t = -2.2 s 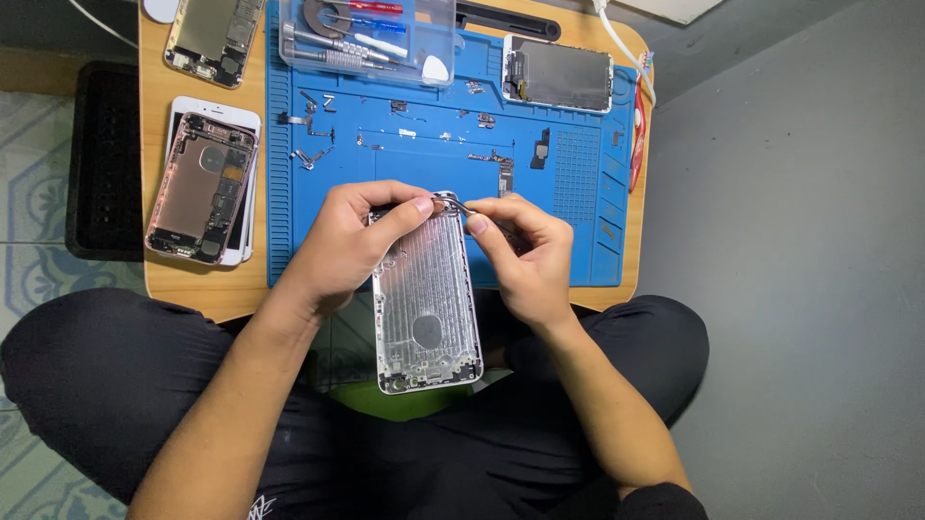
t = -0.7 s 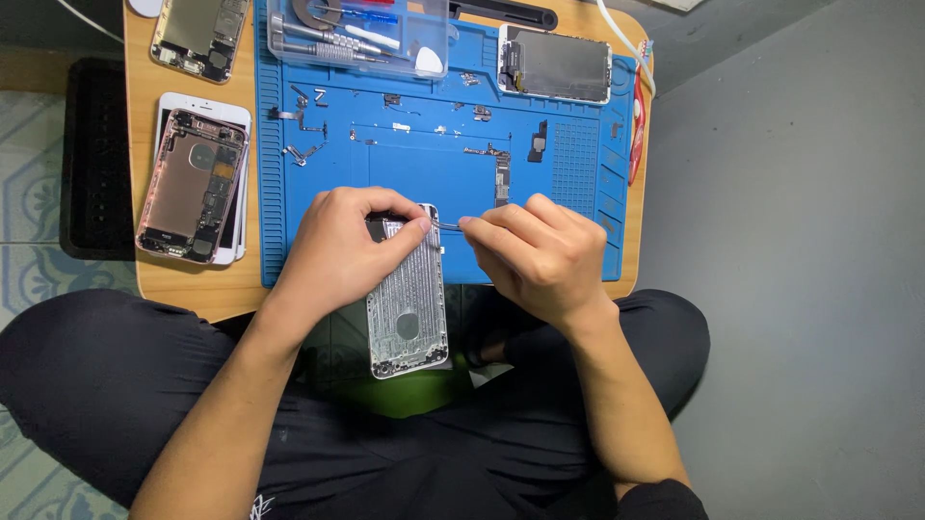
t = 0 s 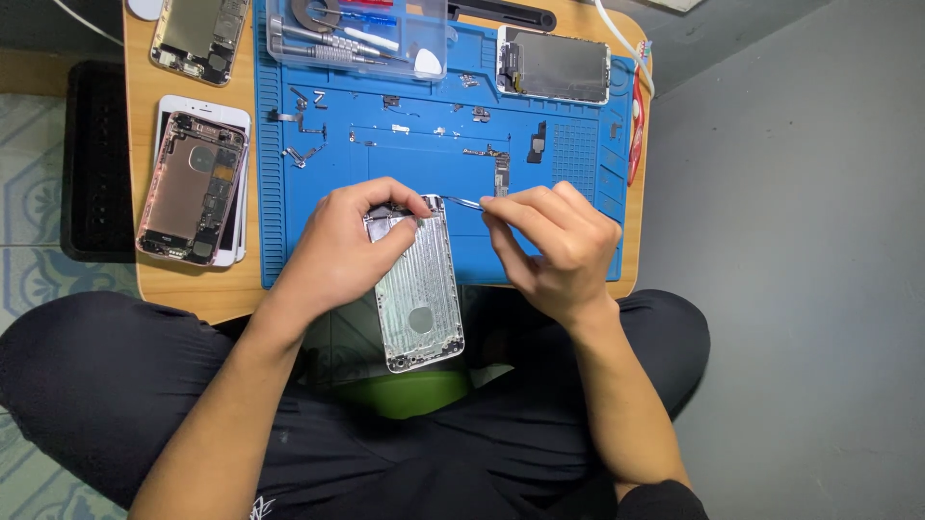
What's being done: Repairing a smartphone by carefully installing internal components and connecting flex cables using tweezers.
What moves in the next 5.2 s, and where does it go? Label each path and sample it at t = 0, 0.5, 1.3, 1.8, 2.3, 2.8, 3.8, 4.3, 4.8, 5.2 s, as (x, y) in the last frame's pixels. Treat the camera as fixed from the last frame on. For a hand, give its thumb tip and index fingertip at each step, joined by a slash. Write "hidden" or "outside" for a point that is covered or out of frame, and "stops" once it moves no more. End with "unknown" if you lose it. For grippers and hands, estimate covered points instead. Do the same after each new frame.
silver phone rear housing: (416, 286) (404, 291) (402, 289) (399, 288) (400, 291) (396, 292) (398, 296) (397, 296) (401, 294) (405, 293)
curved metal tweezers: (474, 205) (459, 213) (455, 217) (466, 216) (467, 218) (460, 221) (462, 224) (465, 224) (487, 225) (472, 224)
left hand: (408, 225)/(427, 211) (405, 226)/(421, 189) (420, 220)/(429, 207) (415, 215)/(423, 206) (418, 214)/(423, 206) (421, 219)/(424, 214) (423, 219)/(428, 214) (424, 218)/(425, 212) (426, 216)/(424, 209) (432, 220)/(430, 213)
right hand: (495, 204)/(480, 211) (478, 211)/(467, 219) (472, 217)/(466, 224) (476, 214)/(468, 213) (477, 215)/(469, 215) (475, 219)/(466, 223) (473, 221)/(467, 224) (476, 222)/(466, 227) (482, 221)/(472, 214) (465, 217)/(442, 224)

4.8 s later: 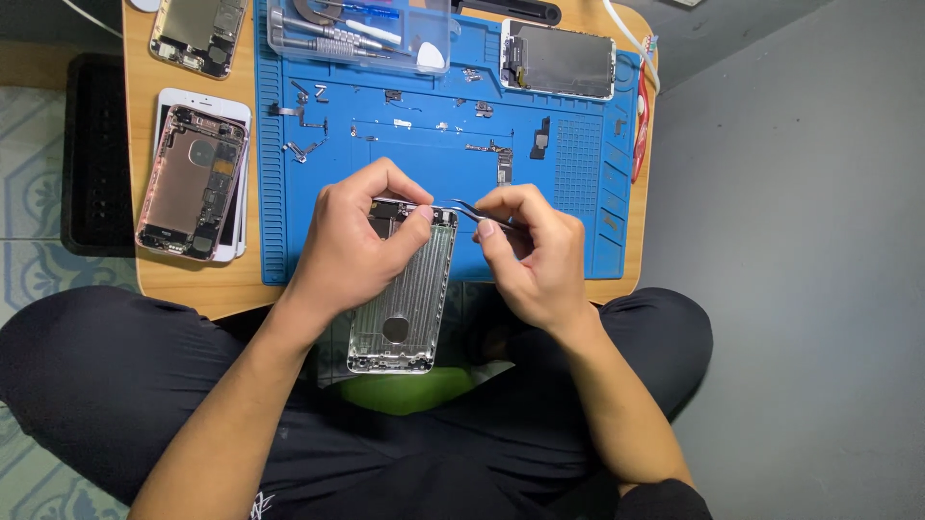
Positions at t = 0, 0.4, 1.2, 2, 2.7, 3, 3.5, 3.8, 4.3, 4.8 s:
curved metal tweezers: (488, 221) (473, 221) (501, 238) (504, 242) (506, 242) (504, 234) (483, 213) (481, 214) (472, 211) (474, 212)
left hand: (427, 212)/(425, 205) (433, 216)/(431, 209) (433, 216)/(428, 214) (439, 221)/(435, 216) (437, 222)/(439, 212) (427, 215)/(434, 205) (423, 205)/(435, 191) (429, 211)/(440, 193) (425, 206)/(434, 192) (405, 187)/(414, 185)
right hand: (484, 217)/(473, 210) (466, 213)/(444, 220) (464, 218)/(443, 206) (458, 218)/(443, 205) (462, 219)/(447, 206) (471, 217)/(460, 194) (471, 210)/(466, 202) (473, 209)/(463, 204) stops

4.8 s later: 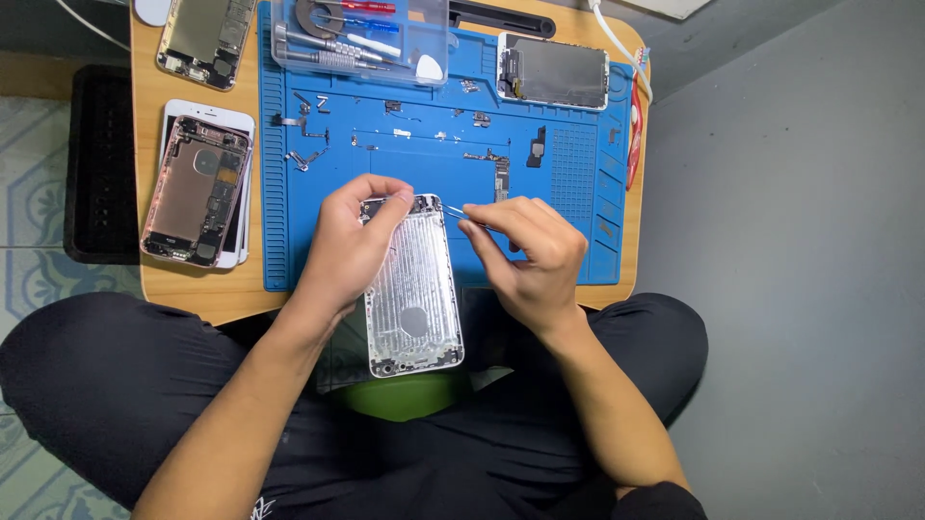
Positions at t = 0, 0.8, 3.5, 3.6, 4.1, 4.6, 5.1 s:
silver phone rear housing: (410, 286) (422, 281) (439, 260) (440, 261) (440, 261) (435, 258) (435, 287)
curved metal tweezers: (471, 218) (482, 217) hidden hidden hidden hidden (510, 242)
left hand: (404, 195)/(412, 193) (395, 209)/(411, 182) (367, 208)/(393, 179) (369, 207)/(391, 180) (369, 208)/(395, 179) (360, 186)/(382, 172) (369, 202)/(386, 186)

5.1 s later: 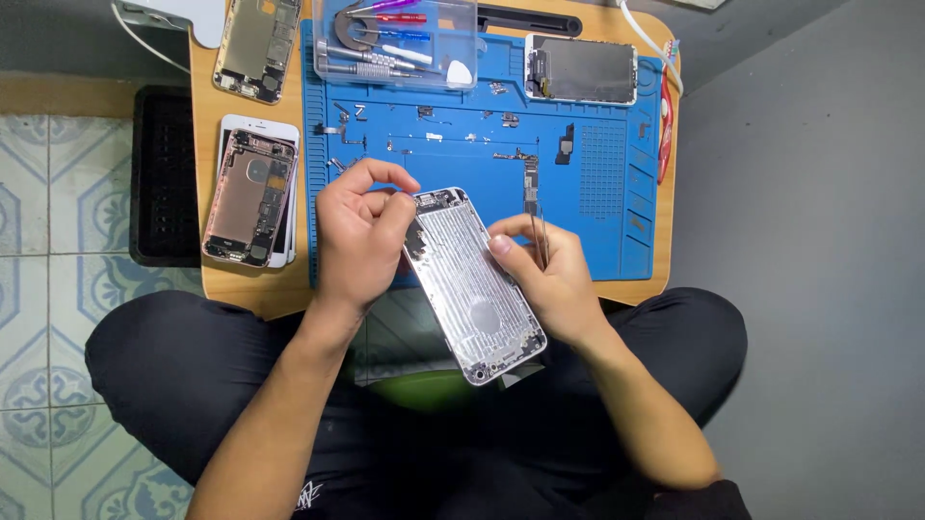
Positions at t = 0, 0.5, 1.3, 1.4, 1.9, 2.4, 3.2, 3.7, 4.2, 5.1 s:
silver phone rear housing: (467, 285) (482, 292) (482, 288) (483, 288) (485, 293) (488, 289) (480, 282) (410, 233) (399, 234) (426, 262)
curved metal tweezers: (539, 240) (529, 241) (524, 242) (524, 242) (523, 242) (524, 241) (528, 237) (537, 200) (497, 183) (484, 202)
left hand: (404, 205)/(419, 190) (422, 222)/(436, 205) (423, 218)/(435, 205) (423, 217)/(436, 206) (424, 221)/(440, 208) (427, 220)/(440, 209) (435, 215)/(451, 198) (387, 195)/(378, 146) (375, 189)/(367, 158) (425, 217)/(441, 203)
right hand: (492, 238)/(487, 238) (494, 255)/(505, 288) (503, 259)/(499, 285) (502, 259)/(498, 285) (502, 258)/(504, 287) (505, 258)/(505, 285) (497, 243)/(498, 277) (537, 168)/(505, 206) (494, 189)/(494, 176) (487, 205)/(477, 205)

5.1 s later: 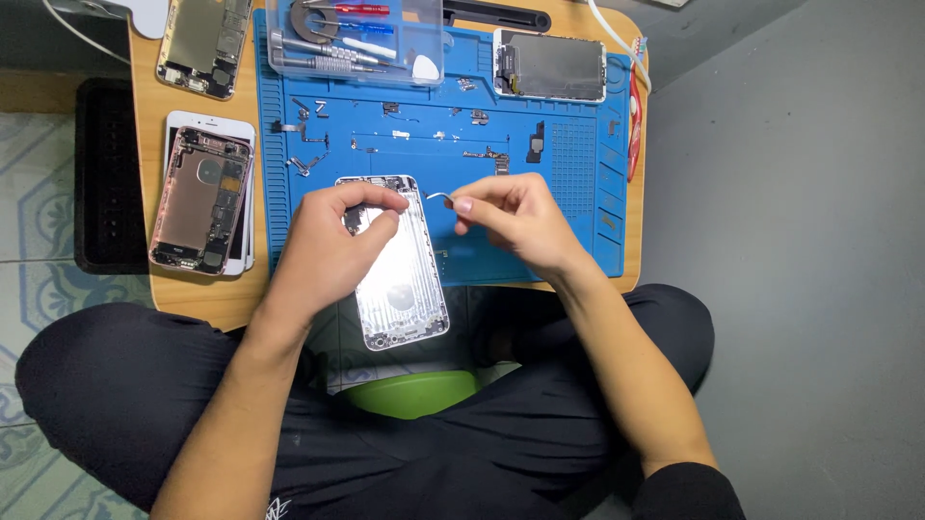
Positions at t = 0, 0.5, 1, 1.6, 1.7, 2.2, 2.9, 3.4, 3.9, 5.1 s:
silver phone rear housing: (393, 264) (398, 271) (398, 271) (399, 270) (399, 270) (401, 268) (406, 260) (407, 258) (408, 260) (413, 270)
curved metal tweezers: (452, 201) (449, 217) (455, 213) (471, 219) (473, 222) (445, 220) (442, 216) (442, 214) (442, 215) (453, 215)
left hand: (390, 217)/(407, 203) (412, 218)/(424, 205) (404, 211)/(417, 205) (407, 212)/(418, 205) (406, 212)/(420, 205) (408, 208)/(422, 201) (410, 204)/(417, 198) (414, 204)/(421, 197) (422, 215)/(425, 195) (395, 221)/(407, 187)
right hand: (456, 204)/(446, 204) (450, 220)/(440, 218) (458, 215)/(444, 215) (459, 218)/(446, 209) (456, 223)/(451, 212) (456, 219)/(448, 220) (458, 218)/(451, 219) (457, 217)/(451, 215) (455, 225)/(453, 218) (459, 217)/(448, 214)

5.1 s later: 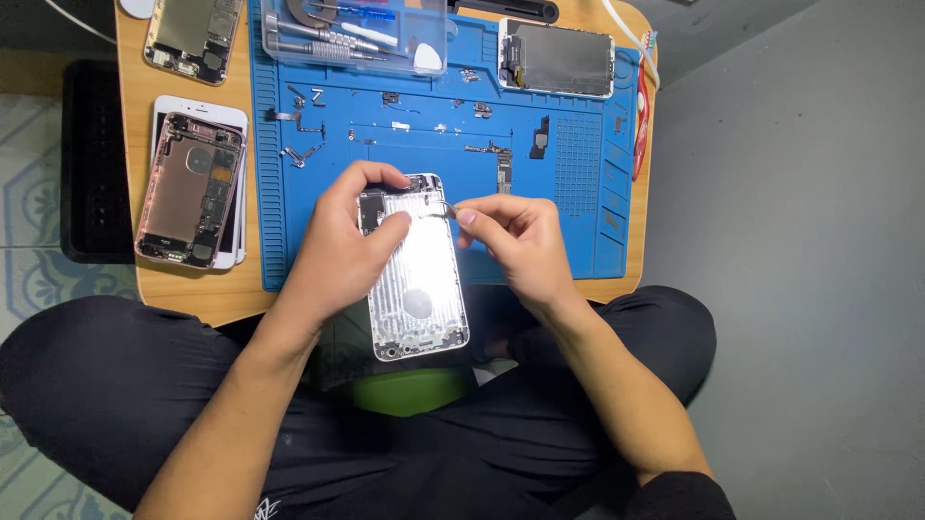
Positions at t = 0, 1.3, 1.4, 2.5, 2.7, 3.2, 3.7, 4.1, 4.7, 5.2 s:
silver phone rear housing: (412, 269) (423, 269) (424, 270) (464, 285) (463, 291) (460, 295) (430, 284) (429, 285) (425, 288) (421, 291)
curved metal tweezers: (454, 212) (478, 194) (486, 187) (471, 199) (469, 199) (467, 201) (477, 213) (476, 214) (450, 237) (448, 249)
left hand: (394, 218)/(407, 182) (384, 200)/(415, 161) (384, 197)/(416, 161) (398, 199)/(425, 182) (396, 199)/(423, 182) (409, 193)/(435, 195) (413, 195)/(436, 182) (407, 213)/(431, 198) (423, 239)/(431, 194) (422, 228)/(435, 202)
right hand: (460, 215)/(449, 211) (468, 190)/(467, 183) (476, 183)/(473, 173) (446, 221)/(464, 255) (445, 223)/(458, 257) (441, 217)/(451, 250) (447, 210)/(464, 249) (448, 210)/(448, 220) (441, 223)/(436, 207) (443, 231)/(431, 221)

